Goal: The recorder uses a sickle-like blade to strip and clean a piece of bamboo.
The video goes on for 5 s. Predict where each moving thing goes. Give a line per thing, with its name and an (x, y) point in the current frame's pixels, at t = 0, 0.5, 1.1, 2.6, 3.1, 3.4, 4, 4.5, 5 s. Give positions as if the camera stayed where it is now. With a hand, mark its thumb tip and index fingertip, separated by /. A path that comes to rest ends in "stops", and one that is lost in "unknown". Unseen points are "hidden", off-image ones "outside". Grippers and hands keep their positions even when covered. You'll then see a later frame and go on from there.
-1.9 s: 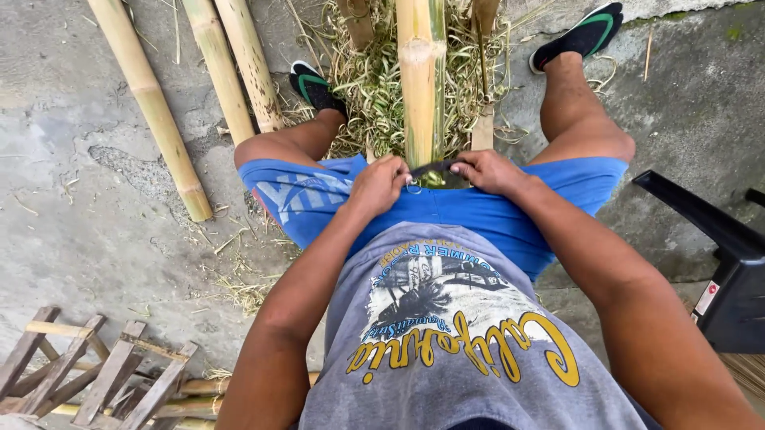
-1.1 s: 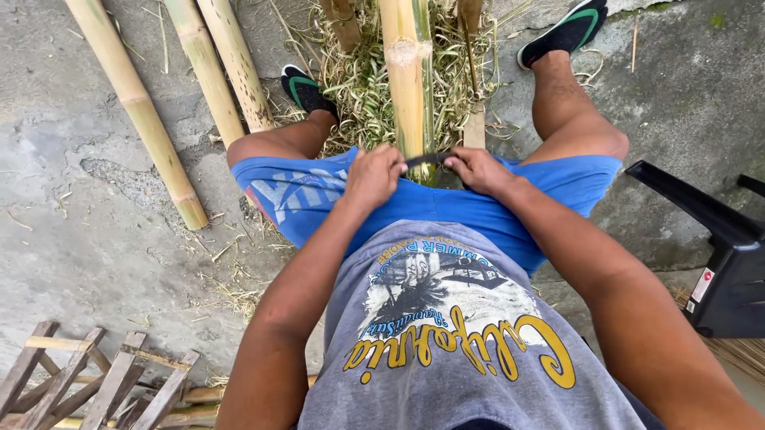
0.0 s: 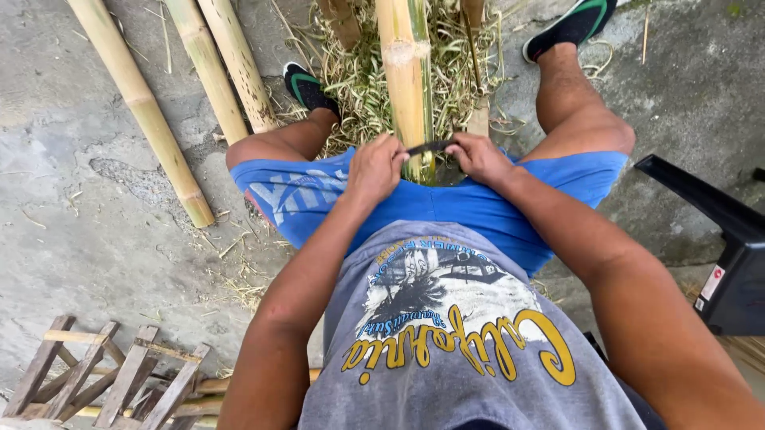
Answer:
curved sickle-like blade: (432, 146) (433, 62) (436, 168) (428, 25) (433, 27) (436, 28) (442, 31) outside (454, 46)
left hand: (406, 153)/(398, 154) (403, 68)/(395, 70) (414, 172)/(406, 171) (401, 23)/(389, 22) unknown
right hand: (449, 143)/(455, 145) (448, 71)/(450, 72) (449, 173)/(452, 170) (451, 33)/(453, 43) outside outside (465, 37)/(477, 42) outside/(471, 4) (465, 67)/(467, 82)

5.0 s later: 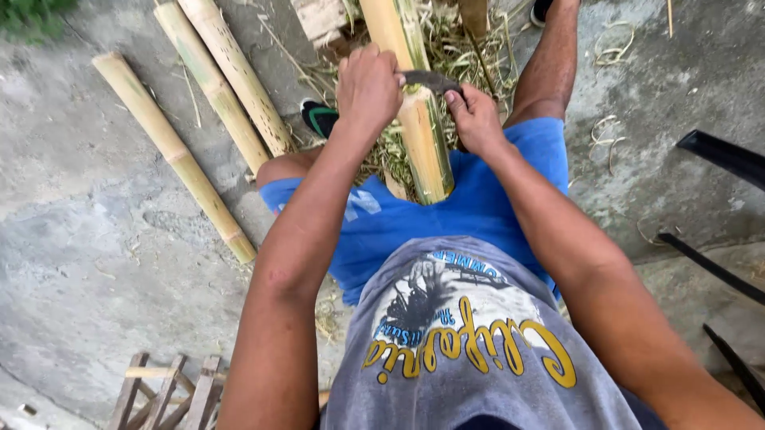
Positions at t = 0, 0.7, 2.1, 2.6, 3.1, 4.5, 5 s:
curved sickle-like blade: (430, 79) (420, 71) (424, 100) (406, 1) outside (401, 11) (407, 43)
left hand: (401, 80)/(391, 81) (389, 75)/(380, 77) (392, 92)/(378, 99) outside unknown
right hand: (446, 96)/(452, 108) (443, 87)/(446, 96) (444, 105)/(450, 114) (427, 18)/(431, 36) (427, 11)/(425, 26) (424, 27)/(429, 41) (430, 52)/(439, 62)

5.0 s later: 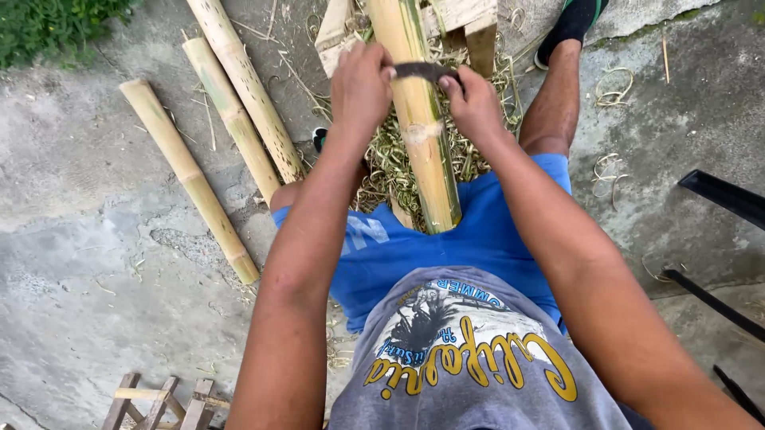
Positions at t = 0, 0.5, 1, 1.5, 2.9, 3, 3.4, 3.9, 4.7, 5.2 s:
curved sickle-like blade: (423, 70) (418, 9) (436, 124) (414, 4) (415, 46) (419, 68) (441, 151) (412, 2) (437, 126) (434, 119)
right hand: (444, 79)/(452, 89) (431, 16)/(432, 29) (452, 131)/(463, 136) (433, 23)/(440, 43) (437, 54)/(451, 66) (441, 78)/(454, 89) (455, 153)/(462, 158) (432, 24)/(440, 41) (453, 131)/(464, 136) (454, 124)/(464, 130)

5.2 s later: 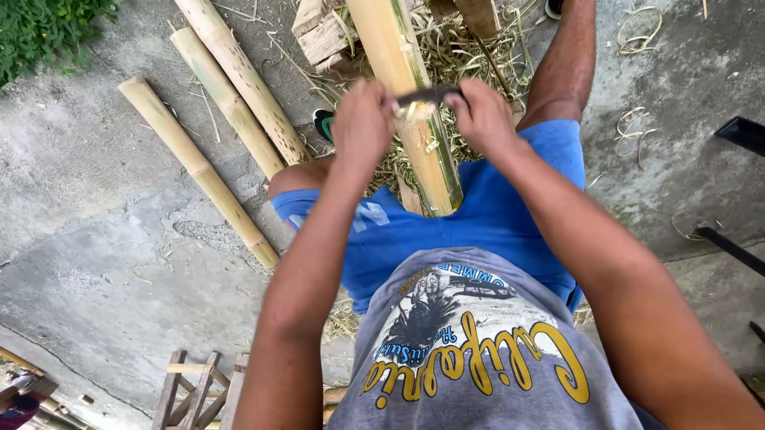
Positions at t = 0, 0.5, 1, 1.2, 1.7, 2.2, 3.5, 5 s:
curved sickle-like blade: (426, 94) (417, 58) (406, 20) (424, 76) (429, 78) (409, 13) (433, 79) (426, 119)
left hand: (387, 101)/(382, 107) (384, 63)/(375, 63) (372, 27)/(357, 33) (392, 86)/(380, 89) (397, 82)/(387, 80) unknown
right hand: (449, 96)/(461, 102) (436, 66)/(446, 74) (429, 28)/(434, 39) (443, 81)/(454, 87) (446, 85)/(455, 92) (430, 26)/(429, 36) (442, 88)/(445, 100) (451, 128)/(461, 127)

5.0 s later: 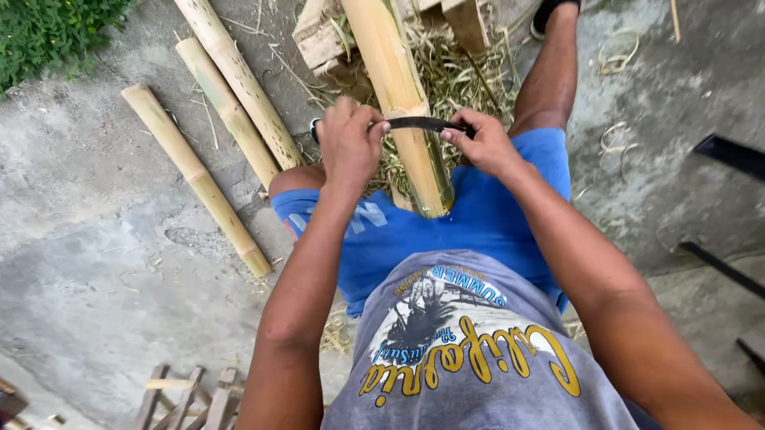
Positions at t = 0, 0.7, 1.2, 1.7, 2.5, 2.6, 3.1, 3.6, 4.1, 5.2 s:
curved sickle-like blade: (421, 122) (377, 21) outside (365, 7) outside (372, 12) outside outside outside outside
left hand: (385, 124)/(376, 123) (321, 8)/(312, 6) outside outside outside outside outside outside outside outside
right hand: (443, 132)/(452, 131) (428, 13)/outside outside outside outside outside outside outside outside outside

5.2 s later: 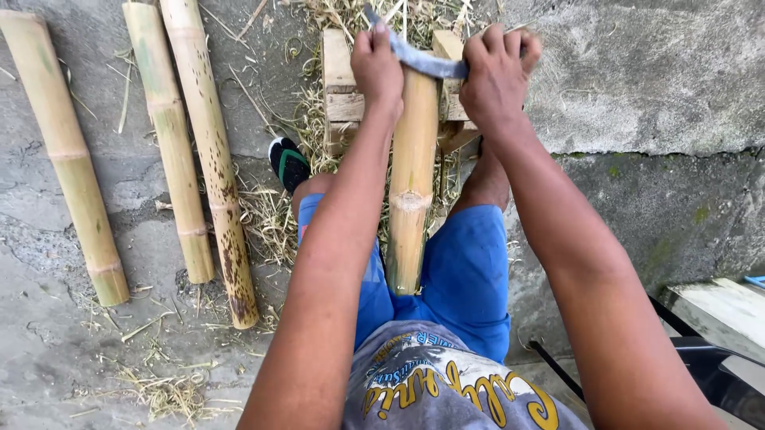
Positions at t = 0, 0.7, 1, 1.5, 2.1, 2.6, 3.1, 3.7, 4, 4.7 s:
curved sickle-like blade: (424, 62) (429, 111) (428, 68) (424, 89) (420, 63) (424, 63) (429, 56) (432, 60) (436, 101) (440, 96)
left hand: (379, 30)/(392, 48) (383, 70)/(392, 88) (378, 26)/(391, 44) (376, 55)/(390, 64) (373, 34)/(385, 53) (377, 28)/(388, 47) (383, 5)/(383, 33) (392, 6)/(390, 33) (402, 49)/(393, 76) (410, 43)/(406, 72)
right hand: (484, 72)/(476, 61) (478, 102)/(473, 97) (479, 73)/(469, 64) (477, 89)/(470, 84) (473, 65)/(467, 60) (475, 65)/(471, 61) (477, 68)/(471, 58) (472, 78)/(468, 68) (475, 111)/(475, 100) (477, 99)/(477, 89)

